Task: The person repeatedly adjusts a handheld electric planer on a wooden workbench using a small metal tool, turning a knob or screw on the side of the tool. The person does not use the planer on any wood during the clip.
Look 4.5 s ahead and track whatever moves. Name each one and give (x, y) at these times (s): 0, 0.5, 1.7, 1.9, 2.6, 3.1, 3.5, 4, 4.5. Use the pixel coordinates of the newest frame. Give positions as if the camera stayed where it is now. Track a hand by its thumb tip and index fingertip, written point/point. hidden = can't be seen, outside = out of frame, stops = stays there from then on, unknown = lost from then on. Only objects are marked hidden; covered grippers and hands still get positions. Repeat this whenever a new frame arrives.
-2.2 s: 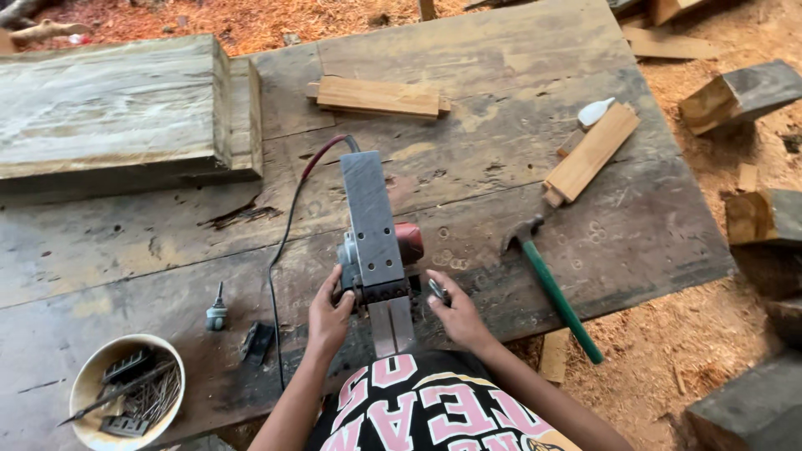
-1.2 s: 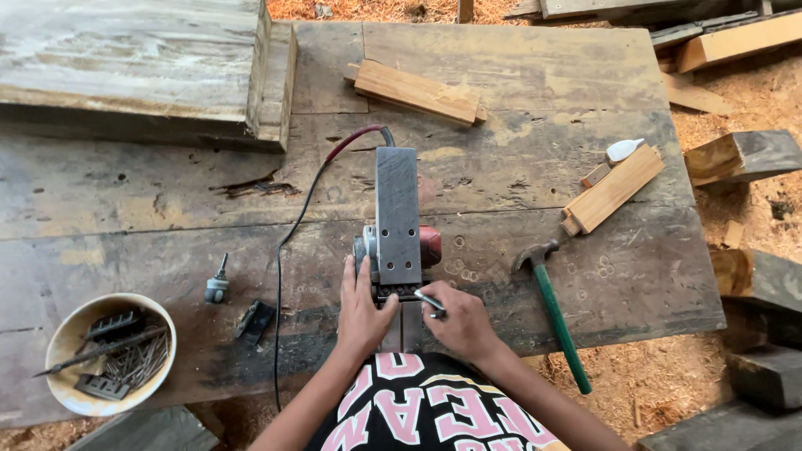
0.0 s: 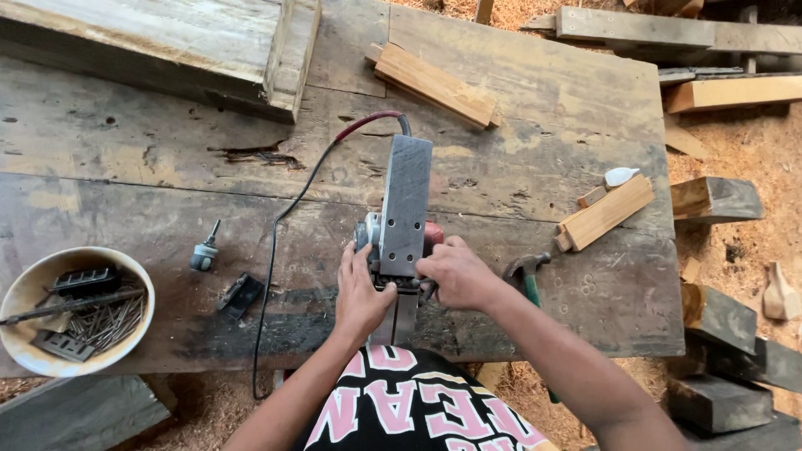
small metal socket wrench: (426, 288) (427, 290) (415, 279) (424, 278) (427, 292) (408, 275) stops
left hand: (391, 288)/(364, 247) (395, 289)/(367, 246) (399, 287)/(377, 250) (402, 285)/(380, 251) (402, 285)/(381, 251) (402, 287)/(381, 249) (387, 285)/(384, 249) stops
right hand: (436, 285)/(425, 281) (433, 278)/(427, 282) (423, 284)/(423, 268) (427, 281)/(425, 272) (424, 278)/(418, 282) (413, 286)/(413, 267) (421, 277)/(406, 276) (403, 281)/(397, 281) (413, 281)/(408, 273)

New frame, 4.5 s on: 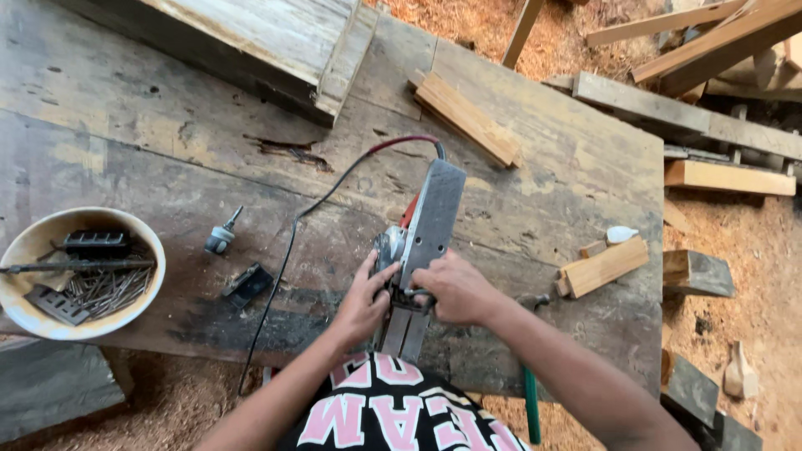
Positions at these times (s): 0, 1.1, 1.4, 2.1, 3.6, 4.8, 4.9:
small metal socket wrench: (420, 298) hidden hidden (418, 320) (434, 329) (419, 332) (418, 333)
right hand: (422, 300)/(418, 292) (418, 307)/(413, 305) (421, 312)/(413, 308) (416, 305)/(417, 300) (433, 315)/(435, 315) (422, 318)/(428, 311) (421, 316)/(426, 311)

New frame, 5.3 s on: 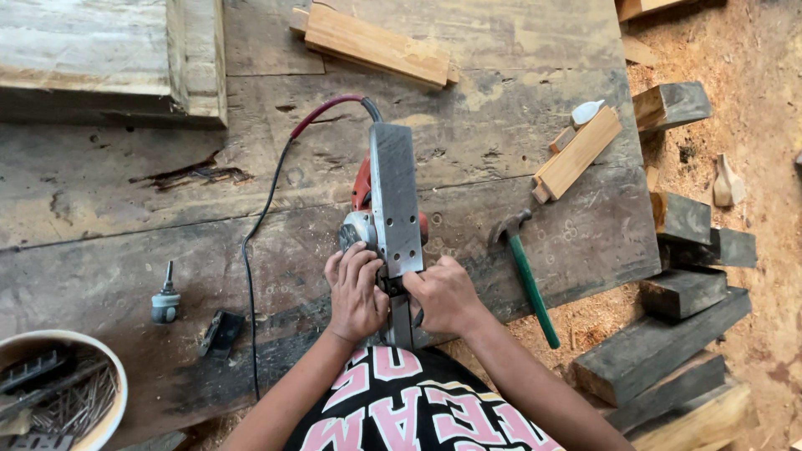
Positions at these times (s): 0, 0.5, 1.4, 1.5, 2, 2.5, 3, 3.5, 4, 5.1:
red and grey electric planer: (390, 220) (391, 226) (395, 233) (395, 232) (392, 227) (393, 225) (396, 222) (384, 236) (389, 241) (396, 215)
small metal socket wrench: (416, 316) (427, 317) (448, 320) (445, 320) (434, 312) (431, 310) (432, 307) (454, 277) (236, 331) (9, 396)
grey drill chuck with metal shank: (164, 301) (164, 301) (164, 301) (164, 301) (164, 301) (164, 301) (164, 301) (164, 301) (164, 301) (19, 390)
left hand: (379, 290)/(379, 261) (380, 290)/(379, 263) (380, 294)/(381, 268) (381, 293)/(382, 268) (380, 293)/(380, 266) (380, 291)/(380, 264) (380, 291)/(381, 264) (368, 287)/(367, 252) (261, 318)/(248, 307) (37, 372)/outside
right hand: (413, 299)/(417, 293) (421, 300)/(422, 293) (431, 293)/(436, 298) (431, 293)/(432, 297) (424, 294)/(431, 291) (423, 291)/(432, 290) (425, 292)/(435, 291) (446, 270)/(447, 248) (379, 335)/(361, 306) (399, 315)/(388, 297)

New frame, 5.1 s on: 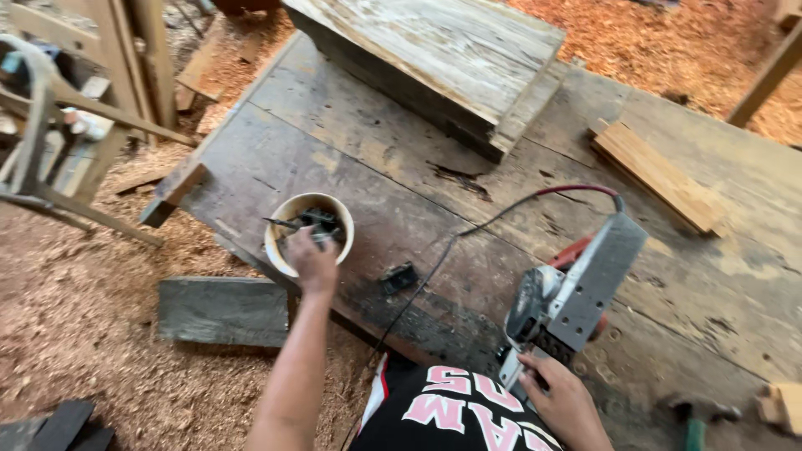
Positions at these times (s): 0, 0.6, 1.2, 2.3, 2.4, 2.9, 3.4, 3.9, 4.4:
red and grey electric planer: (574, 298) (552, 294) (540, 331) (561, 334) (561, 336) (558, 348) (559, 338) (562, 323) (554, 332)
small metal socket wrench: (316, 238) (302, 243) (289, 249) stops
grey drill chuck with metal shank: (321, 238) (280, 256) stops
black rectangular tool part: (400, 278) (338, 244) (306, 265) stops
left hand: (328, 239)/(313, 228) (347, 256)/(332, 235) (487, 360)/(510, 383) (556, 269)/(583, 247) (566, 249)/(584, 237) (581, 250)/(580, 252) (459, 213)/(465, 208) (426, 297)/(439, 275) (479, 229)/(474, 198)
right hand: (524, 380)/(524, 361) (534, 351)/(533, 338) (538, 287)/(549, 269) (536, 389)/(552, 370) (538, 389)/(554, 372) (535, 373)/(546, 358) (545, 371)/(557, 359) (551, 373)/(559, 371) (537, 383)/(549, 374)

